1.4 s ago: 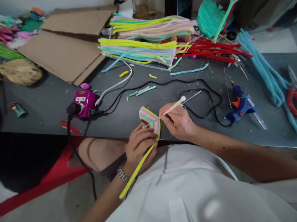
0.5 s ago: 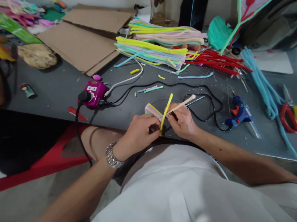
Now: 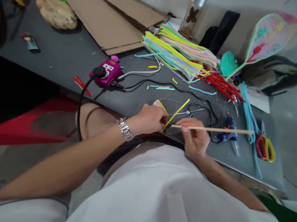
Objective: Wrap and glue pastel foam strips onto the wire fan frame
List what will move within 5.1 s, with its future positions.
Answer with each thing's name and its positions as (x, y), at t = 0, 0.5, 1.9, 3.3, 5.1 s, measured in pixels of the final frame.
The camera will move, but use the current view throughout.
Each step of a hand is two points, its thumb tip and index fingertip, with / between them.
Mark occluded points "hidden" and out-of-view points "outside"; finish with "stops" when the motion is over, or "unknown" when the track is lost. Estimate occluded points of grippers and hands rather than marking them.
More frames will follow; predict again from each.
wire fan frame with pastel strips: (160, 107) (160, 104) (161, 103) (161, 115) (163, 113)
yellow fuzzy strip: (177, 113) (177, 114) (177, 114) (172, 117) (171, 114)
wooden stick: (211, 129) (192, 133) (189, 126) (177, 103) (233, 117)
left hand: (162, 126)/(163, 127) (164, 124)/(164, 125) (165, 123)/(166, 122) (157, 132)/(159, 129) (169, 121)/(162, 123)
right hand: (184, 127)/(182, 125) (172, 133)/(168, 133) (170, 130)/(167, 132) (187, 109)/(180, 106) (251, 128)/(250, 126)

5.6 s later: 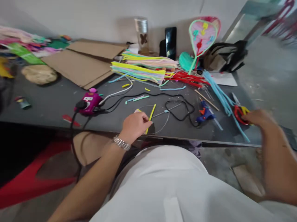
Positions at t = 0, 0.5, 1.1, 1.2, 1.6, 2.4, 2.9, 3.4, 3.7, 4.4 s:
yellow fuzzy strip: (151, 116) (150, 114) (145, 113) (144, 113) (145, 114) (144, 113) (133, 110) (135, 120) (149, 130) (152, 119)
red and yellow scissors: (231, 124) (216, 137) (178, 139) (178, 139) (179, 140) (181, 139) (202, 131) (226, 121) (244, 114) (244, 114)
left hand: (150, 122)/(146, 124) (149, 122)/(146, 124) (148, 121)/(142, 126) (148, 121)/(142, 126) (147, 122)/(141, 126) (146, 121)/(141, 126) (139, 116)/(136, 119) (137, 126)/(136, 127) (149, 138)/(145, 138) (143, 138)/(146, 138)

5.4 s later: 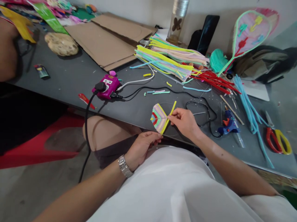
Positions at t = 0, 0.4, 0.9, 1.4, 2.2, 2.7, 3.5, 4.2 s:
left hand: (163, 136)/(161, 139) (163, 136)/(162, 140) (152, 132)/(153, 133) (160, 119)/(166, 119) (162, 119)/(165, 116) (162, 119)/(167, 115) (163, 121)/(167, 119) (163, 123)/(167, 119)
right hand: (168, 117)/(170, 120) (168, 118)/(168, 118) (170, 112)/(169, 113) (169, 114)/(168, 116) (168, 113)/(167, 116) (169, 115)/(166, 116) (174, 129)/(170, 130) (170, 127)/(168, 126)

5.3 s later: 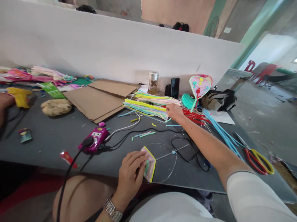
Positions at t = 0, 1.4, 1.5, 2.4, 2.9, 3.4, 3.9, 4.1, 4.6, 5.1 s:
wire fan frame with pastel strips: (150, 163) (151, 175) (151, 175) (148, 163) (148, 164) (131, 145) (128, 162) (129, 163) (128, 159) (142, 147)
long yellow fuzzy strip: hidden (161, 128) (159, 120) (165, 139) (181, 140) (234, 154) (187, 142) (170, 148) (164, 142) (175, 148)
left hand: (143, 162)/(148, 159) (172, 143)/(169, 148) (168, 150)/(165, 155) (145, 183)/(147, 177) (147, 180)/(150, 177) (125, 138)/(124, 137) (121, 150)/(121, 150) (124, 149)/(124, 150) (134, 140)/(132, 144) (151, 134)/(149, 136)
right hand: (168, 110)/(166, 112) (172, 175)/(175, 172) (165, 181)/(169, 178) (162, 161)/(166, 159) (185, 150)/(182, 147) (227, 143)/(233, 145) (187, 145)/(183, 142) (170, 149)/(166, 148) (167, 143)/(164, 145) (160, 140)/(161, 140)

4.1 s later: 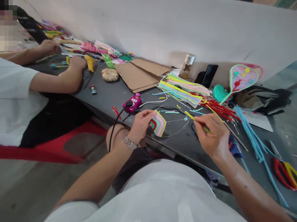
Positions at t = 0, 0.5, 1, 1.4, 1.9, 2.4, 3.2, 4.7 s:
wire fan frame with pastel strips: (159, 124) (158, 122) (170, 117) (180, 117) (201, 113) (189, 111) (185, 113) (184, 117)
long yellow fuzzy strip: (197, 121) (191, 118) (198, 127) (208, 134) (211, 134) (216, 143) (174, 118) (189, 128)
left hand: (158, 112)/(155, 115) (165, 109)/(161, 113) (180, 109)/(177, 111) (164, 115)/(166, 116) (187, 111)/(190, 114) (177, 111)/(178, 110) (173, 117)/(171, 117) (173, 115)/(168, 118)
right hand: (197, 122)/(192, 121) (193, 119)/(190, 120) (186, 117)/(186, 117) (196, 113)/(197, 114) (215, 113)/(217, 115) (209, 119)/(210, 119) (177, 123)/(172, 124) (192, 130)/(188, 130)

